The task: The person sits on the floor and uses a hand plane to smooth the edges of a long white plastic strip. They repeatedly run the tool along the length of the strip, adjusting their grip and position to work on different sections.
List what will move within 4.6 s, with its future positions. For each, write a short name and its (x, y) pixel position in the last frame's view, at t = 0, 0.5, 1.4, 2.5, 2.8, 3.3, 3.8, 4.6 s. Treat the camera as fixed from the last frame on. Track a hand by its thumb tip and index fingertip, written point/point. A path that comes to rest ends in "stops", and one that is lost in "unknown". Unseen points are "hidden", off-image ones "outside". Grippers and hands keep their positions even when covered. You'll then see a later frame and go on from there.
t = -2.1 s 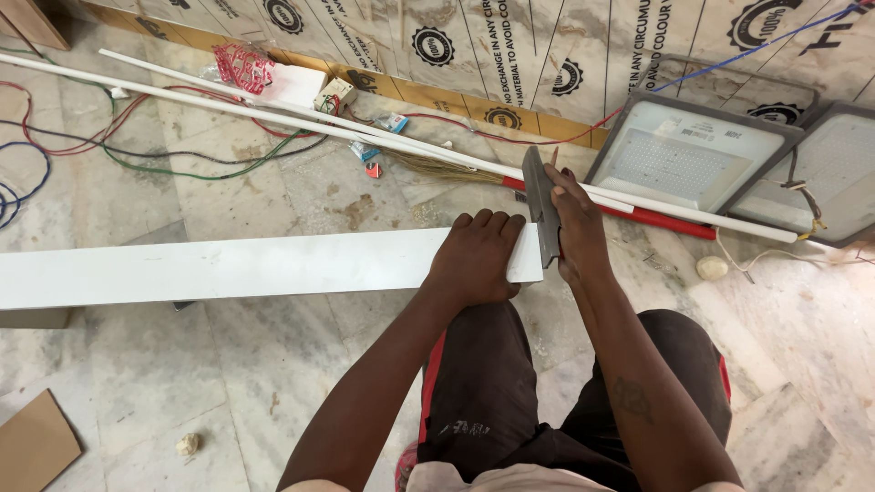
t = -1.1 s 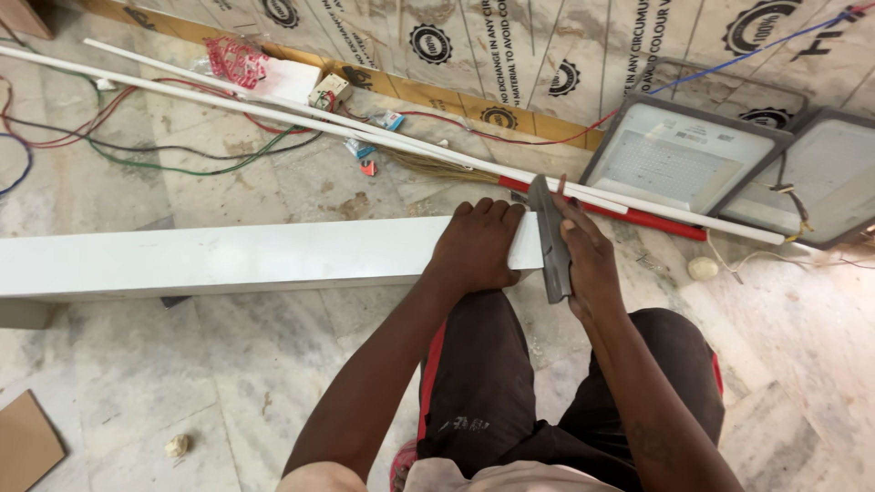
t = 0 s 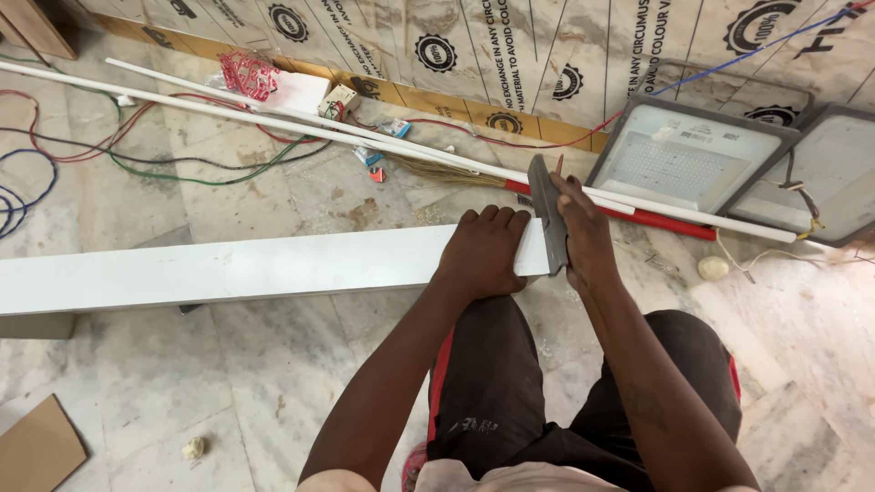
right hand: (562, 204)/(553, 182) (564, 206)/(555, 185) (566, 217)/(556, 198) (563, 196)/(554, 177) (561, 187)/(552, 165) (562, 190)/(553, 172) (560, 188)/(549, 170) (555, 187)/(546, 169)

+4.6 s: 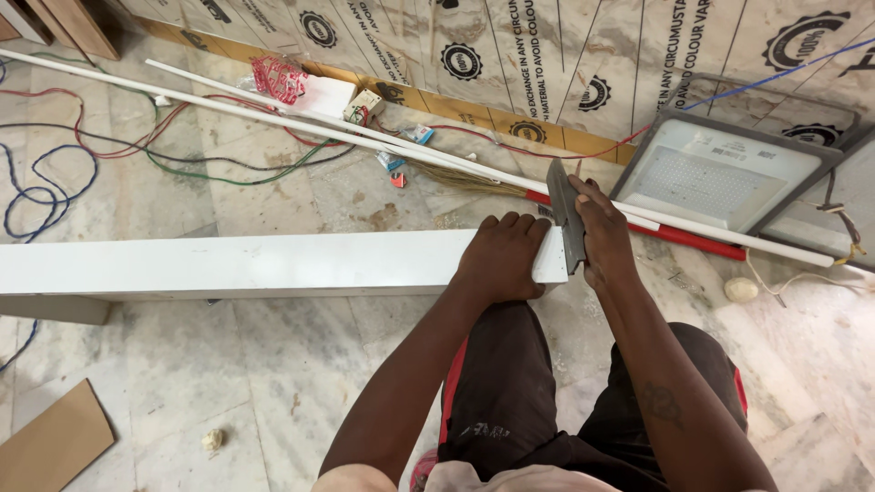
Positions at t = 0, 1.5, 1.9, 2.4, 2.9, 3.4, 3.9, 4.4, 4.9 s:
grey metal hand plane: (566, 216) (568, 212) (580, 260) (568, 210) (568, 206) (573, 220) (571, 218) (568, 205) (569, 207)
right hand: (580, 200)/(571, 180) (582, 195)/(572, 176) (596, 240)/(586, 219) (582, 190)/(572, 172) stops

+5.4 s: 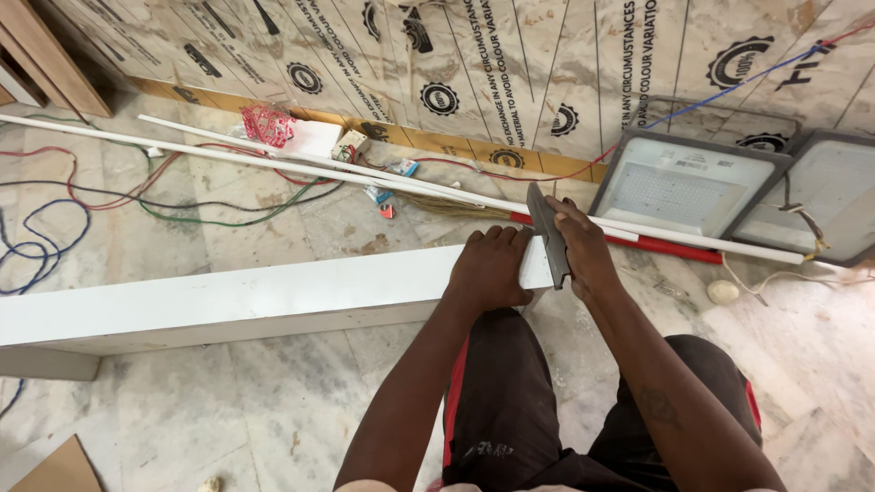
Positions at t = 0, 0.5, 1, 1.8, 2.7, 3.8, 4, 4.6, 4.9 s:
grey metal hand plane: (548, 236) (545, 225) (548, 237) (547, 233) (636, 291) (601, 294) (604, 292) (586, 251) (553, 231)
left hand: (525, 295)/(524, 236) (526, 296)/(523, 239) (524, 295)/(522, 237) (525, 291)/(521, 233) (535, 296)/(535, 227) (549, 276)/(561, 250) (551, 270)/(560, 235) (558, 300)/(538, 226) (553, 299)/(537, 232)
right hand: (556, 212)/(544, 197) (555, 210)/(545, 196) (557, 216)/(546, 201) (560, 224)/(548, 208) (660, 273)/(643, 250) (617, 272)/(598, 262) (623, 274)/(603, 262) (604, 236)/(589, 218) (567, 212)/(555, 196)

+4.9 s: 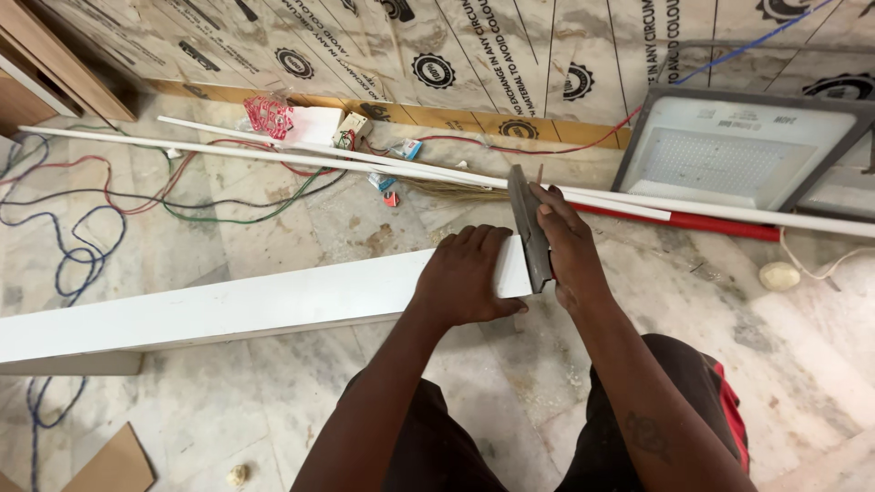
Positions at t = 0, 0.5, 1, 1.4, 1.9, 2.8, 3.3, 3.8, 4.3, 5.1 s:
grey metal hand plane: (530, 230) (532, 221) (536, 239) (534, 230) (530, 220) (533, 236) (532, 241) (527, 224) (538, 253) (534, 240)

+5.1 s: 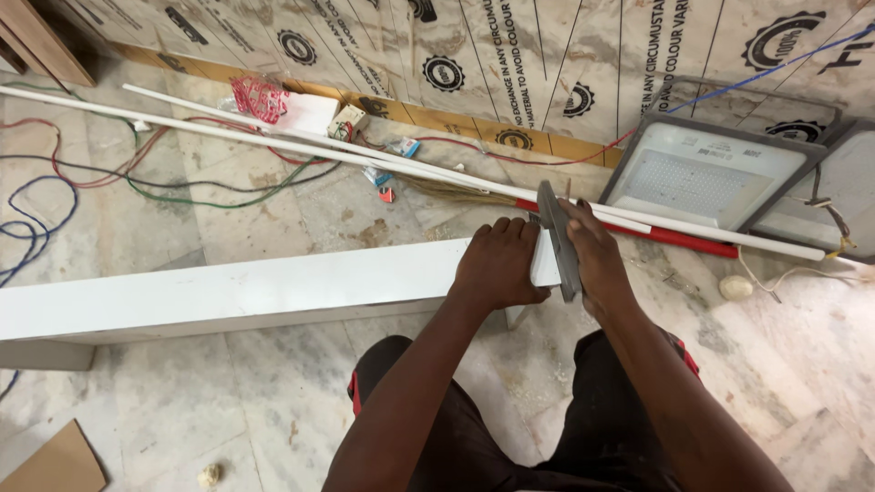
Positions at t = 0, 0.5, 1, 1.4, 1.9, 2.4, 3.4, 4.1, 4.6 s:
grey metal hand plane: (559, 241) (551, 219) (560, 246) (562, 253) (568, 255) (662, 279) (658, 366) (600, 305) (587, 293)
left hand: (542, 298)/(529, 240) (543, 297)/(528, 238) (544, 297)/(528, 239) (543, 296)/(529, 234) (545, 296)/(531, 230) (555, 306)/(564, 241) (627, 351)/(688, 302) (621, 308)/(621, 316) (540, 307)/(526, 227)
right hand: (569, 219)/(556, 199) (567, 214)/(554, 196) (570, 222)/(560, 201) (572, 228)/(562, 206) (589, 242)/(578, 217) (694, 277)/(666, 245) (665, 327)/(625, 308) (616, 345)/(628, 275) (596, 320)/(613, 260)

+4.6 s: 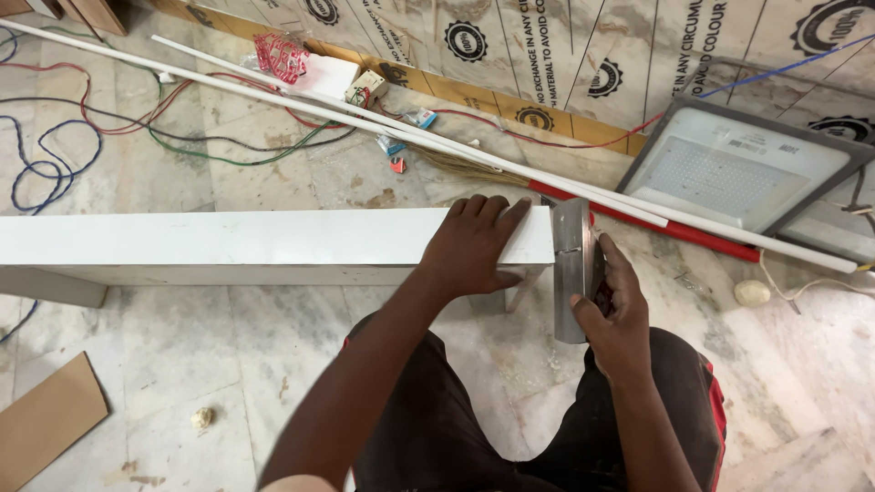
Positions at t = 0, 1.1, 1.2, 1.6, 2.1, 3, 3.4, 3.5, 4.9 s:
right hand: (580, 297)/(605, 238) (582, 261)/(573, 240) (581, 259)/(572, 239) (581, 256)/(570, 238) (584, 260)/(575, 243) (595, 264)/(583, 247) (585, 248)/(574, 231) stops

